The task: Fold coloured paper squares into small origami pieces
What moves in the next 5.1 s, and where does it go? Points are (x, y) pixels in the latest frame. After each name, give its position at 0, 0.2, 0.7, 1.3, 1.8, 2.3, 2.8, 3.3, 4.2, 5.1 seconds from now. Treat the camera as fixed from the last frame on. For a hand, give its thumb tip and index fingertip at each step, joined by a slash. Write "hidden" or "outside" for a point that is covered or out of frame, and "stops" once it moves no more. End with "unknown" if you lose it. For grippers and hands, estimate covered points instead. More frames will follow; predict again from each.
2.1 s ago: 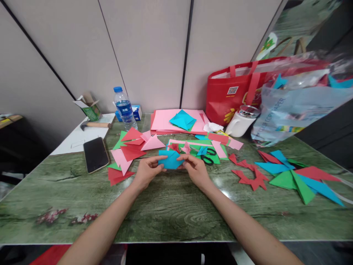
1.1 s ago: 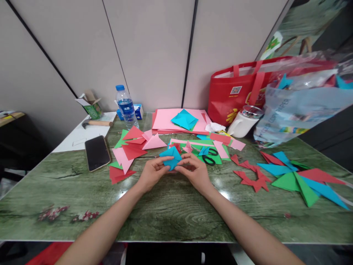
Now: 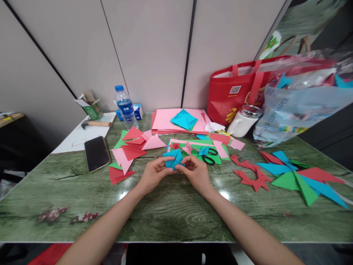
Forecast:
left hand: (174, 171)/(175, 159) (175, 171)/(175, 159) (174, 170)/(174, 159) (171, 168)/(171, 159) (170, 165)/(169, 154) (168, 163)/(167, 164) (172, 170)/(173, 165) (172, 167)/(171, 167) (173, 167)/(170, 169) (174, 170)/(169, 167)
right hand: (176, 166)/(182, 165) (176, 166)/(182, 165) (174, 169)/(178, 166) (179, 165)/(179, 163) (180, 163)/(183, 157) (177, 163)/(177, 162) (177, 169)/(177, 165) (176, 167)/(179, 167) (174, 166)/(178, 167) (172, 172)/(174, 170)

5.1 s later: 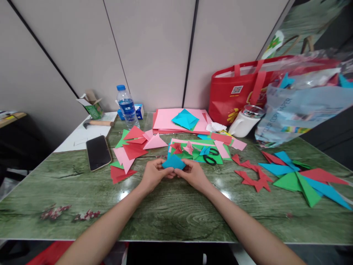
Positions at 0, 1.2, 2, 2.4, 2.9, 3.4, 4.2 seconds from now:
left hand: (176, 169)/(170, 167) (167, 158)/(172, 162) (175, 168)/(171, 162) (177, 171)/(174, 165) (173, 163)/(176, 161) (177, 170)/(177, 168) (178, 170)/(176, 171)
right hand: (174, 171)/(176, 170) (178, 166)/(176, 165) (179, 166)/(180, 163) (182, 164)/(182, 164) (180, 162)/(179, 163) (178, 167)/(178, 159) (178, 166)/(178, 160)

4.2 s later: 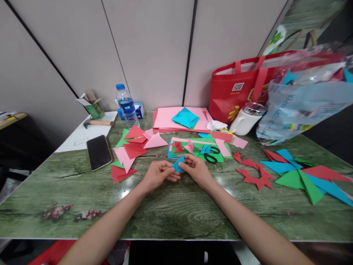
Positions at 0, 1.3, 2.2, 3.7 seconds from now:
blue folded paper square: (178, 165) (174, 164) (175, 171) (173, 164)
left hand: (178, 169)/(177, 170) (174, 165)/(172, 166) (177, 168)/(180, 170) (172, 164)/(169, 169)
right hand: (178, 165)/(179, 159) (176, 168)/(175, 165) (178, 164)/(177, 165) (182, 154)/(178, 166)

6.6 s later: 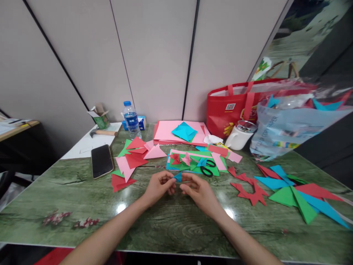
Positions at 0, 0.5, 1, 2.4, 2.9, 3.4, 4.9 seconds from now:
small blue origami piece: (202, 162) (201, 159) (191, 158) (182, 172) (184, 166) (186, 167) (187, 168)
small green origami piece: hidden (183, 166) hidden (177, 171) (174, 170) stops
right hand: (180, 186)/(179, 178) (203, 157)/(206, 159) (190, 161)/(193, 164) (184, 173)/(183, 173) (187, 169)/(188, 168) (186, 171)/(189, 169) (185, 173)/(186, 168)

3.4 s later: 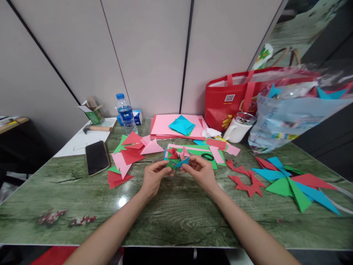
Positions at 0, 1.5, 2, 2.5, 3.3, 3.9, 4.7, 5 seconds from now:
small blue origami piece: (183, 162) (184, 163) (180, 166) (184, 165) (183, 169) stops
left hand: (173, 169)/(171, 162) (172, 168)/(171, 161) (170, 166)/(171, 158) (173, 171)/(176, 158) (171, 172)/(178, 161) (173, 171)/(178, 161) (174, 173)/(178, 166) (177, 174)/(178, 165)
right hand: (183, 166)/(186, 164) (182, 168)/(183, 163) (179, 169)/(179, 166) (179, 170)/(181, 167) (184, 167)/(189, 171) (184, 167)/(183, 166) stops

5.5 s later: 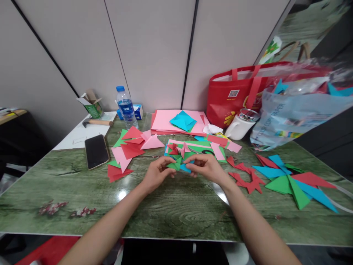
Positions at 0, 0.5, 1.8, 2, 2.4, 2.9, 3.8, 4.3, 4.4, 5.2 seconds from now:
small blue origami piece: (185, 169) (184, 168) (185, 169) (184, 166) (177, 163) (180, 166) (182, 165) (178, 162) stops
small green origami piece: (175, 165) (174, 164) (175, 165) (173, 165) (169, 162) (172, 166) (172, 167) (168, 164) stops
left hand: (176, 171)/(175, 164) (174, 169)/(176, 162) (175, 171)/(175, 165) (176, 170)/(174, 164) (172, 166)/(169, 155) (174, 169)/(179, 165) (177, 170)/(178, 163) (177, 169)/(178, 173) stops
right hand: (186, 166)/(184, 165) (187, 166)/(184, 165) (185, 168)/(183, 167) (185, 164)/(182, 161) (181, 165)/(181, 163) (186, 164)/(179, 166) (183, 165)/(181, 165) (178, 169)/(180, 161) (177, 169)/(180, 160) (179, 165)/(180, 162)

